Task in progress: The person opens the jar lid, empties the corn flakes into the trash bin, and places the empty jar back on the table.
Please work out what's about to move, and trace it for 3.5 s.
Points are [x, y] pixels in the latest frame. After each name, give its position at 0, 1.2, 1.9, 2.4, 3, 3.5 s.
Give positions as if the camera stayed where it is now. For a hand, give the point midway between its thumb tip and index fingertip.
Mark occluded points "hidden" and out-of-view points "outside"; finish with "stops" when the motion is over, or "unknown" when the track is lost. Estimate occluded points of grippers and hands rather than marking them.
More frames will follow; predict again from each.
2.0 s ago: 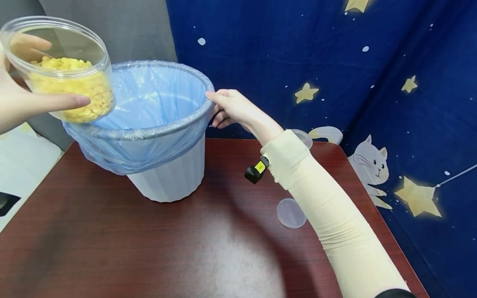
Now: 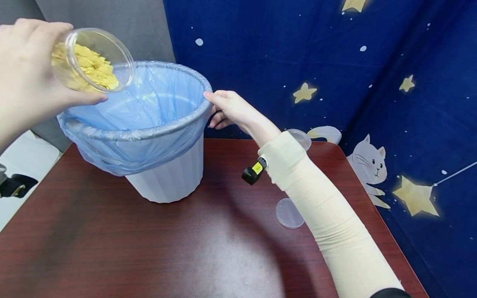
left hand: [76, 62] [82, 59] [78, 55] [77, 54] [76, 51] unknown

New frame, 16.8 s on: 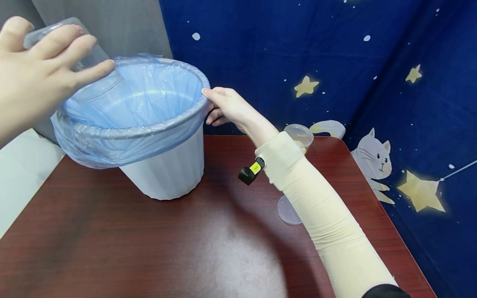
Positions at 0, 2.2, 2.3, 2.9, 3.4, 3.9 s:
clear plastic jar: [77, 60] hidden hidden [88, 78] [82, 75] [82, 68]
right hand: [198, 96] [198, 96] [198, 96] [198, 96] [200, 96] [211, 99]

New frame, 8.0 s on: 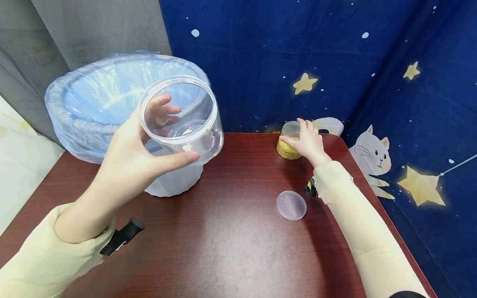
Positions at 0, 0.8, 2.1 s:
clear plastic jar: [183, 122] [206, 147] [219, 163]
left hand: [170, 130] [201, 149] [214, 163]

